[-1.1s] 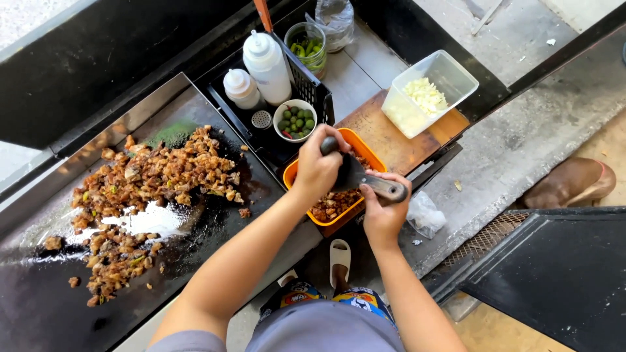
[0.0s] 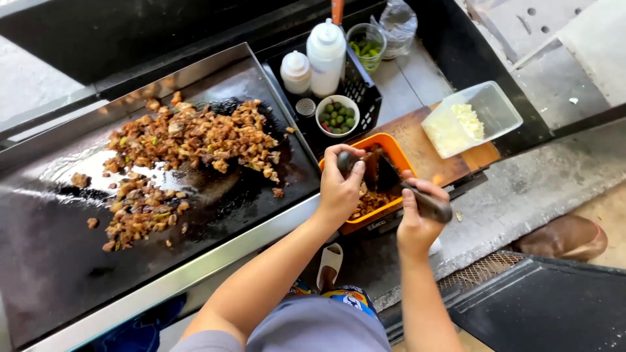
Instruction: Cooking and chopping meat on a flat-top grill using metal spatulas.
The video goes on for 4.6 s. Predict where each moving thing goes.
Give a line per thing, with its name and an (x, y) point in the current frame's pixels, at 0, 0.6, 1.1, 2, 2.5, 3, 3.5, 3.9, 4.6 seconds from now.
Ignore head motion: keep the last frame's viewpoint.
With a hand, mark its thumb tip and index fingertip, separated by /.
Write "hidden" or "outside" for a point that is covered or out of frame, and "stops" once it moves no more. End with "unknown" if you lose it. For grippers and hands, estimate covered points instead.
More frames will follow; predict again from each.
metal spatula with black handle: (358, 166) (10, 279) (117, 214) (120, 214) outside (133, 136) (149, 158) (152, 164) (182, 151)
metal spatula with gray handle: (408, 191) (325, 201) (268, 205) (280, 171) (285, 196) (225, 173) (219, 165) (227, 166) (271, 158)
portion of chopped browned meat: (156, 171) (156, 171) (172, 180) (171, 155) (170, 159) (173, 155) (174, 159) (180, 162) (223, 154)
left hand: (360, 161)/(353, 152) outside (103, 217)/(79, 223) (140, 235)/(100, 237) outside (107, 119)/(97, 115) (110, 148)/(106, 147) (113, 160)/(108, 159) (145, 141)/(139, 140)
right hand: (405, 185)/(418, 187) (335, 206)/(352, 194) (274, 210)/(287, 202) (281, 174)/(298, 165) (295, 200)/(310, 190) (226, 176)/(241, 168) (225, 166)/(236, 157) (236, 168)/(247, 158) (279, 160)/(293, 150)

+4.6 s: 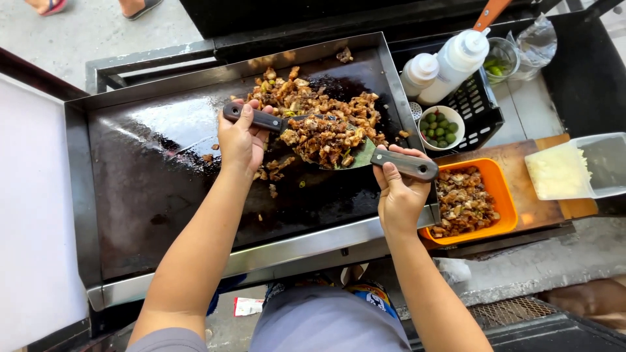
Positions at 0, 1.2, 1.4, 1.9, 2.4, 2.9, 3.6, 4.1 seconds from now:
metal spatula with black handle: (276, 123) (460, 164) (479, 175) (481, 181) (470, 184) (479, 196) (476, 191) (473, 189)
metal spatula with gray handle: (379, 156) (496, 240) (512, 242) (511, 232) (511, 233) (503, 234) (515, 247) (509, 245)
portion of chopped browned meat: (328, 139) (468, 206) (483, 207) (479, 212) (472, 213) (472, 216) (481, 218) (481, 217)
left hand: (245, 105)/(239, 102) (468, 154)/(470, 141) (486, 173)/(497, 162) (492, 182)/(497, 167) (478, 185)/(483, 172) (487, 198)/(493, 184) (486, 189)/(492, 168) (473, 194)/(497, 161)
right hand: (388, 160)/(407, 154) (493, 239)/(519, 248) (503, 239)/(533, 246) (501, 229)/(529, 236) (503, 233)/(531, 238) (494, 240)/(524, 241) (516, 255)/(544, 260) (509, 254)/(538, 259)

